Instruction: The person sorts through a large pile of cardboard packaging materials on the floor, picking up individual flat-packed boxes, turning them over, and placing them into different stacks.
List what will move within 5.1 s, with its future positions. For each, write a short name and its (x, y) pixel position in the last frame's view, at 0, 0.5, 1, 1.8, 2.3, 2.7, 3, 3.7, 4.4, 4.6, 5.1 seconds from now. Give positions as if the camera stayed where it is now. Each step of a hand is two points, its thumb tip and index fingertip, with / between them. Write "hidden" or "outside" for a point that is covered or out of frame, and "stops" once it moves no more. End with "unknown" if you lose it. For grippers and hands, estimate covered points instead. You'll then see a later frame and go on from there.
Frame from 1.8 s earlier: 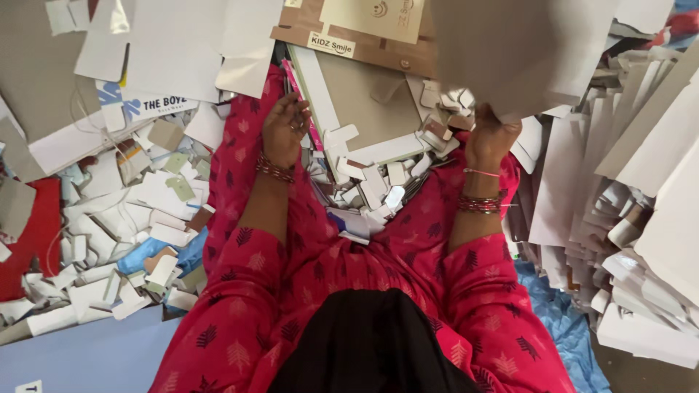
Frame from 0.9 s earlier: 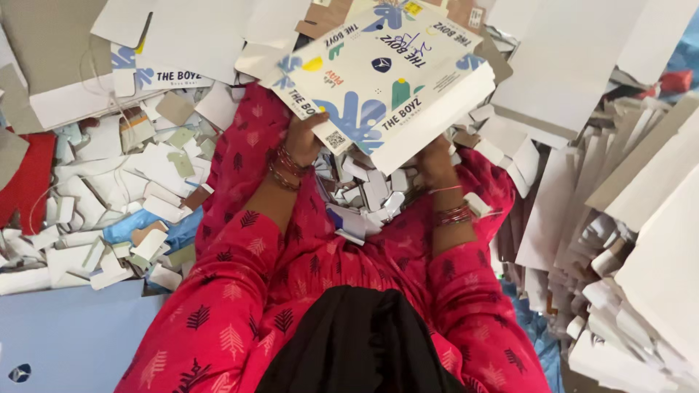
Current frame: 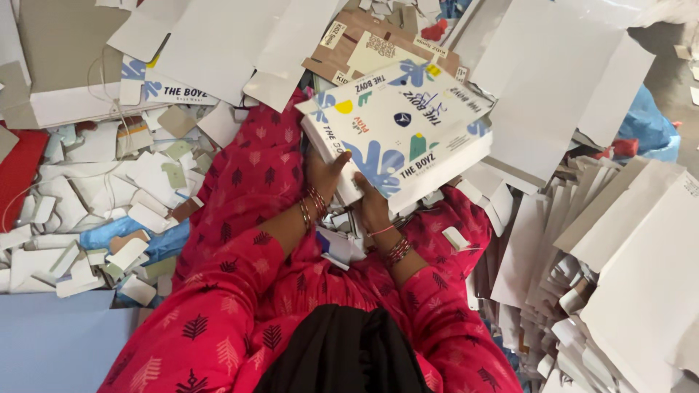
white printed THE BOYZ flat box: (400, 126) (400, 101) (404, 107) (405, 152) (398, 163) (420, 144) (417, 114) (383, 114) (375, 119) (367, 121) (381, 112)
left hand: (346, 155)/(333, 143) (319, 143)/(333, 141) (318, 148)/(331, 137) (348, 177)/(345, 181) (365, 215)/(368, 215) (349, 246)/(349, 248) (344, 155)/(347, 163) (311, 132)/(322, 131) (324, 150)/(320, 124) (351, 165)/(342, 136) (350, 163)/(346, 160)
right hand: (355, 184)/(355, 182) (391, 176)/(386, 176) (414, 175)/(414, 173) (425, 177)/(434, 165) (435, 170)/(445, 162) (445, 171)/(451, 171) (447, 167)/(450, 161) (424, 159)/(427, 161) (393, 196)/(410, 172) (391, 184)/(402, 157) (454, 152)/(433, 141)

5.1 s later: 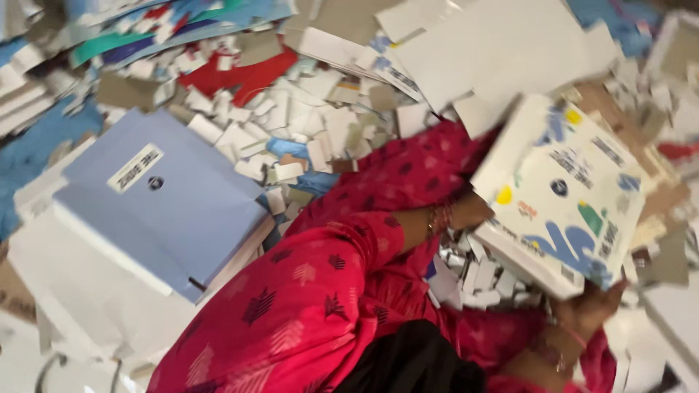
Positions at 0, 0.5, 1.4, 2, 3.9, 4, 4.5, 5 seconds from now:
white printed THE BOYZ flat box: (559, 194) (553, 211) (546, 191) (543, 202) (620, 200) (608, 212) outside outside
left hand: (489, 218)/(487, 213) (490, 191)/(475, 193) (497, 206)/(502, 186) (492, 225)/(500, 215) (500, 242)/(505, 231) (496, 234)/(504, 210) (488, 211)/(491, 190) (484, 202)/(489, 194)
right hand: (622, 282)/(600, 254) (555, 266)/(579, 249) (494, 252)/(530, 224) (505, 247)/(559, 232) (557, 273)/(562, 278) (541, 267)/(547, 270) (659, 376)/(667, 382) outside

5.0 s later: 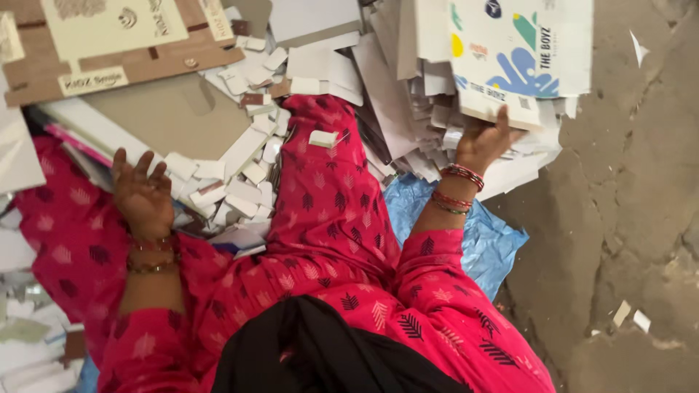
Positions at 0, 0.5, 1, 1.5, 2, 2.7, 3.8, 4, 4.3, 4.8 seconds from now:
white printed THE BOYZ flat box: (505, 46) (435, 95) stops
brown KIDZ Smile flat box: (115, 33) (115, 33) (115, 33) (73, 30) (69, 33) (55, 24) (52, 2) (41, 0) outside (15, 7)
large white flattened cardboard sheets: (15, 142) (15, 142) (15, 142) (15, 142) (15, 142) outside outside outside outside outside
left hand: (124, 166)/(121, 151) (141, 150)/(130, 139) (164, 162)/(157, 152) (155, 163)/(152, 155) (65, 177)/(53, 166) outside outside outside (4, 155)/(1, 150) (65, 143)/outside
right hand: (505, 105)/(530, 108) (320, 68)/(336, 35) (166, 65)/(145, 32) (173, 78)/(185, 69) (211, 66)/(214, 56) (182, 53)/(179, 42) (188, 15)/(180, 3) (194, 12)/(190, 1) outside (162, 42)/(151, 38)

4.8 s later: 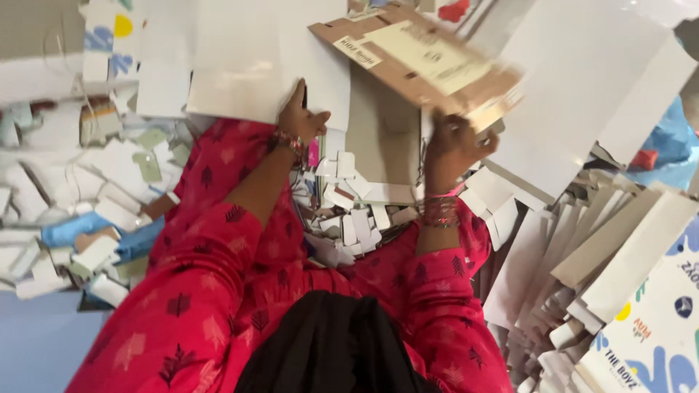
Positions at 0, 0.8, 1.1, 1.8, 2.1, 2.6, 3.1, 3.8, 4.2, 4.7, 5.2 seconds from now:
brown KIDZ Smile flat box: (421, 60) (295, 88) (292, 97) (330, 98) (342, 115) (351, 128) (308, 89) (366, 96) (362, 94) (349, 86) (350, 92)
large white flattened cardboard sheets: (246, 57) (332, 74) stops
left hand: (324, 116)/(300, 83) (333, 139)/(332, 136) (333, 139)/(332, 136) (351, 159)/(349, 151) (354, 161)/(354, 159) (354, 156)/(356, 155) (344, 145)/(344, 143) (322, 150)/(328, 139) (297, 107)/(313, 100) (249, 95)/(284, 82) (264, 130)/(321, 110)
right hand: (454, 122)/(447, 114) (360, 172)/(364, 163) (374, 160)/(373, 153) (348, 170)/(360, 178) (354, 167)/(353, 178) (358, 162)/(364, 178) (314, 237)/(315, 233) (448, 154)/(446, 148) (417, 153)/(416, 142) (391, 154)/(381, 155) (397, 158)/(384, 154)

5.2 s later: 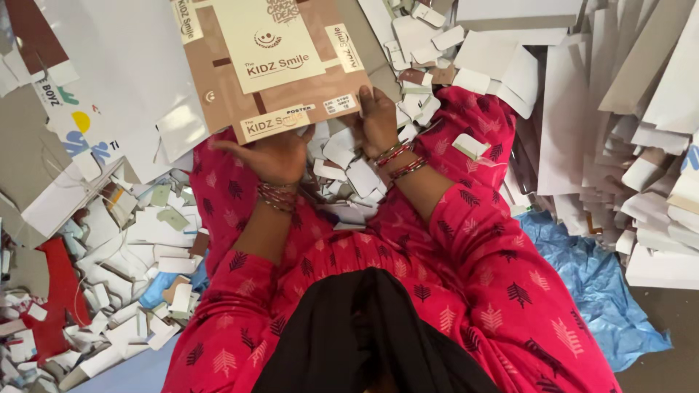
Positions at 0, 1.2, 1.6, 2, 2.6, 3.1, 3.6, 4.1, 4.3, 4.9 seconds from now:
brown KIDZ Smile flat box: (271, 52) (279, 82) (250, 80) (282, 66) (272, 57) (296, 78) (310, 76) (301, 80) (302, 72) (258, 60)
left hand: (212, 148)/(253, 92) (321, 128)/(311, 118) (291, 111)/(272, 97) (281, 126)/(274, 110) (219, 124)/(255, 86) (314, 107)/(313, 99) (336, 114)/(340, 106) (332, 113)/(334, 110) (327, 114)/(329, 108) (280, 119)/(274, 108)
right hand: (363, 89)/(350, 91) (330, 138)/(337, 148) (346, 158)/(330, 165) (414, 58)/(414, 45) (375, 85)/(389, 48) (343, 117)/(340, 104) (332, 137)/(356, 141) (326, 142)/(338, 142) (343, 176)/(335, 170) (394, 53)/(399, 31)

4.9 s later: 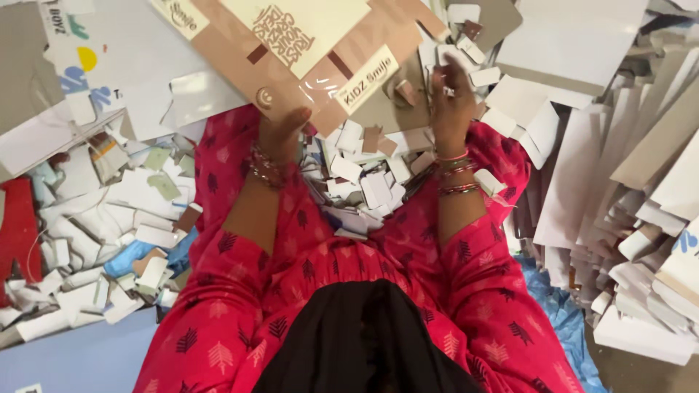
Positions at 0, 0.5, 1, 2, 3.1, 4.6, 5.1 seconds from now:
brown KIDZ Smile flat box: (300, 44) (333, 54) (305, 62) (324, 34) (370, 35) (410, 30) (382, 36)
left hand: (306, 109)/(301, 96) (255, 89)/(268, 69) (342, 114)/(349, 111) (324, 101)/(325, 86) (355, 119)/(360, 114) (334, 104)/(336, 72) (298, 78)/(335, 67)
right hand: (436, 76)/(445, 56) (380, 102)/(369, 98) (360, 118)/(353, 127) (418, 112)/(413, 92) (403, 111)/(402, 90) (458, 91)/(500, 51) (446, 95)/(477, 41)

